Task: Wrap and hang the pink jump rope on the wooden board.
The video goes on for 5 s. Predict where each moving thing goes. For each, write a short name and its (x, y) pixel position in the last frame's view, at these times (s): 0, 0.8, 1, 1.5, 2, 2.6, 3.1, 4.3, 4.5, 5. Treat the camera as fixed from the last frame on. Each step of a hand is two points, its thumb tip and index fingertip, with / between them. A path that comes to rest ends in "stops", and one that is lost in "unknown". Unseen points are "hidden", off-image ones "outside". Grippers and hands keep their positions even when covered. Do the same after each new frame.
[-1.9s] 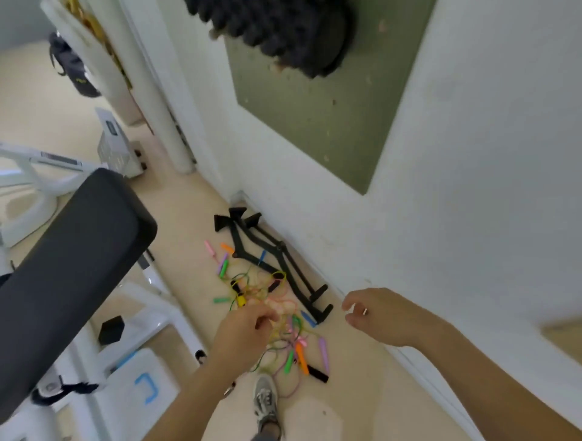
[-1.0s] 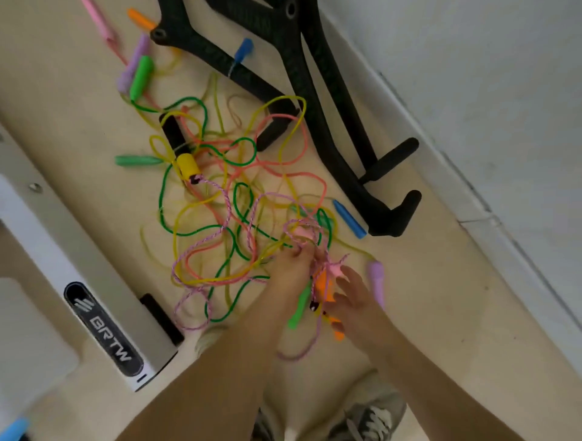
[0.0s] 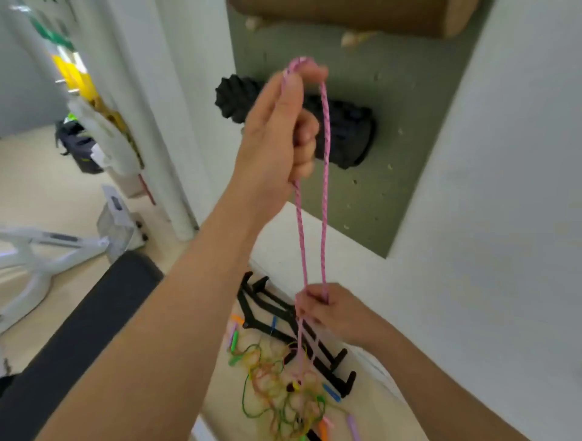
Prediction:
pink jump rope with black and yellow handles: (314, 246) outside outside outside hidden outside outside outside outside outside
left hand: (293, 77)/(322, 80) outside outside unknown
right hand: (294, 296)/(299, 320) outside unknown

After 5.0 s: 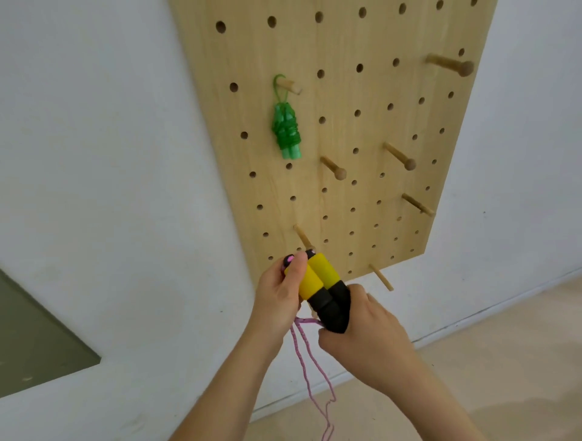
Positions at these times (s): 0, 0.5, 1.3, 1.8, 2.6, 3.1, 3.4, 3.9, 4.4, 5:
pink jump rope with black and yellow handles: (323, 293) (291, 297) (220, 363) (210, 365) (235, 348) (202, 378) (194, 379) (228, 306) (216, 306) (241, 307)
left hand: (303, 249)/(320, 262) (267, 327)/(276, 296) (234, 342)/(234, 337) (190, 334)/(204, 326) (232, 339)/(230, 330) (217, 326)/(222, 330) (211, 315)/(217, 305) (231, 315)/(223, 335) (222, 304)/(235, 331) (227, 334)/(235, 327)
right hand: (322, 326)/(334, 305) (282, 334)/(296, 321) (272, 373)/(237, 330) (249, 383)/(200, 344) (279, 346)/(244, 334) (242, 379)/(203, 352) (232, 389)/(211, 364) (232, 342)/(214, 291) (222, 358)/(232, 289) (242, 327)/(251, 327)

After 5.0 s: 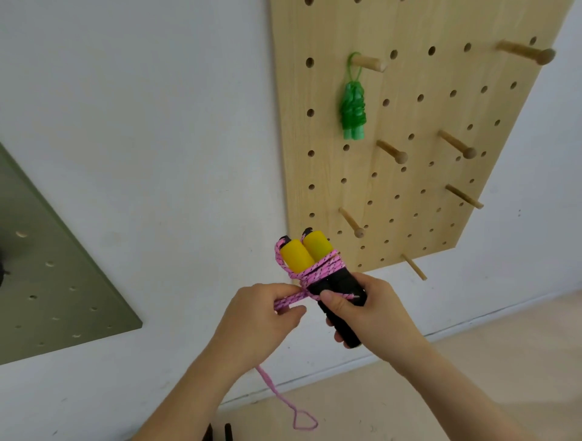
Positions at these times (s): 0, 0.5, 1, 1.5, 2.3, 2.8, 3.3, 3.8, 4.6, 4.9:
pink jump rope with black and yellow handles: (320, 275) (317, 314) (299, 338) (327, 258) (300, 357) (316, 366) (319, 288) (277, 343) (382, 238) (405, 255)
left hand: (309, 298)/(314, 293) (287, 317)/(282, 319) (308, 295)/(303, 296) (302, 305)/(307, 327) (312, 331)/(297, 332) (311, 323)/(313, 331) (294, 333)/(281, 344) (294, 316)/(283, 316) (327, 286)/(331, 298) (382, 303)/(368, 305)
right hand: (323, 293)/(328, 294) (304, 321)/(334, 329) (314, 340)/(324, 340) (333, 267)/(331, 288) (295, 307)/(339, 345) (325, 364)/(327, 352) (334, 263)/(341, 296) (280, 278)/(306, 312) (393, 234)/(396, 231) (409, 261)/(414, 257)

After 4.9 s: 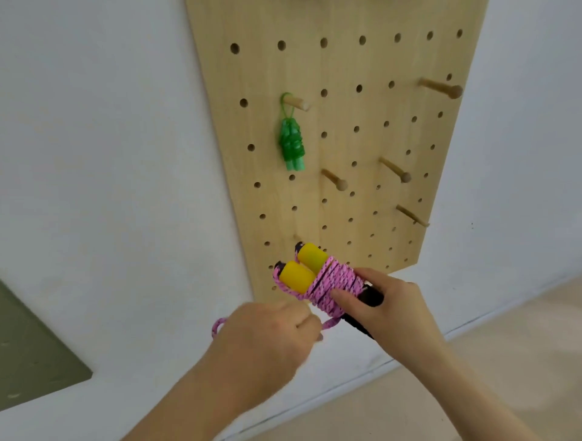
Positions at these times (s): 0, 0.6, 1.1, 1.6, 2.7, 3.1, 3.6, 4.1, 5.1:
pink jump rope with black and yellow handles: (331, 286) (447, 285) (422, 284) (441, 253) (409, 255) (429, 255) (431, 263) (451, 240) (410, 268)
left hand: (311, 336)/(296, 340) (454, 287)/(426, 262) (444, 259)/(416, 272) (421, 222)/(430, 212) (403, 254)/(394, 261) (385, 228)/(379, 224) (323, 241)/(339, 249) (366, 277)/(361, 296) (385, 281)/(390, 294)
right hand: (334, 291)/(340, 286) (460, 286)/(448, 267) (415, 280)/(412, 265) (414, 246)/(421, 246) (403, 287)/(399, 239) (414, 280)/(416, 225) (460, 265)/(417, 271) (480, 237)/(424, 236) (415, 289)/(392, 261)

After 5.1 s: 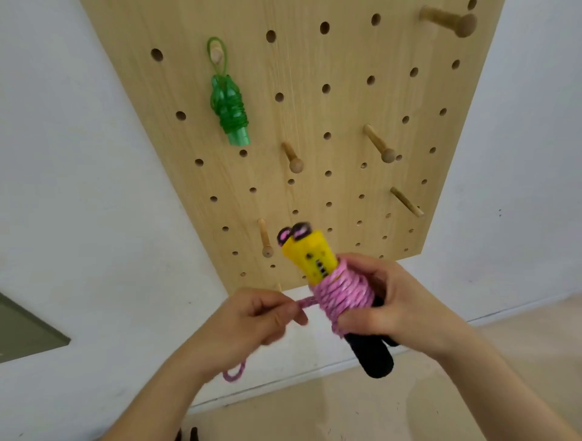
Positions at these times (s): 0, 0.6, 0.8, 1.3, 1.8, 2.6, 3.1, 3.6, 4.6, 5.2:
pink jump rope with black and yellow handles: (340, 293) (315, 283) (342, 273) (356, 313) (355, 311) (344, 331) (333, 331) (327, 341) (352, 343) (366, 374)
left hand: (305, 306)/(310, 324) (308, 285)/(324, 289) (330, 291)/(336, 282) (362, 314)/(368, 297) (331, 275)/(333, 267) (327, 278)/(331, 259) (311, 275)/(308, 264) (320, 306)/(317, 277) (325, 291)/(341, 291) (285, 273)/(247, 280)
right hand: (333, 327)/(315, 282) (305, 305)/(323, 232) (321, 288)/(326, 275) (326, 301)/(332, 296) (338, 287)/(341, 276) (323, 300)/(329, 295) (314, 297)/(320, 295) (305, 317)/(303, 293) (325, 307)/(310, 264) (345, 340)/(301, 296)

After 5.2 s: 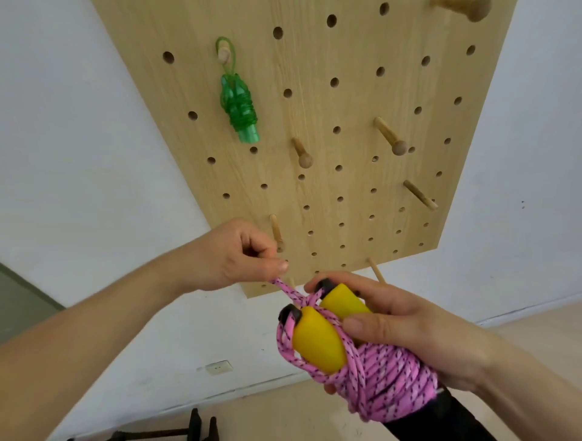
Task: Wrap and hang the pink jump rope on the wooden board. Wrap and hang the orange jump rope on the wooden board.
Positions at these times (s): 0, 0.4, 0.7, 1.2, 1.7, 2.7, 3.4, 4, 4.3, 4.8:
pink jump rope with black and yellow handles: (373, 364) (282, 331) (252, 343) (168, 352) (311, 274) (311, 188) (301, 182) hidden hidden hidden
left hand: (293, 266)/(256, 272) (307, 240)/(300, 264) (259, 257)/(267, 262) (203, 245)/(199, 259) (282, 203)/(287, 206) (291, 174)/(297, 141) (269, 203)/(273, 198) outside outside outside
right hand: (350, 330)/(308, 288) (337, 280)/(316, 245) (233, 282)/(240, 261) (197, 280)/(195, 294) (303, 193)/(294, 209) (326, 167)/(330, 149) (299, 204)/(289, 192) outside outside outside

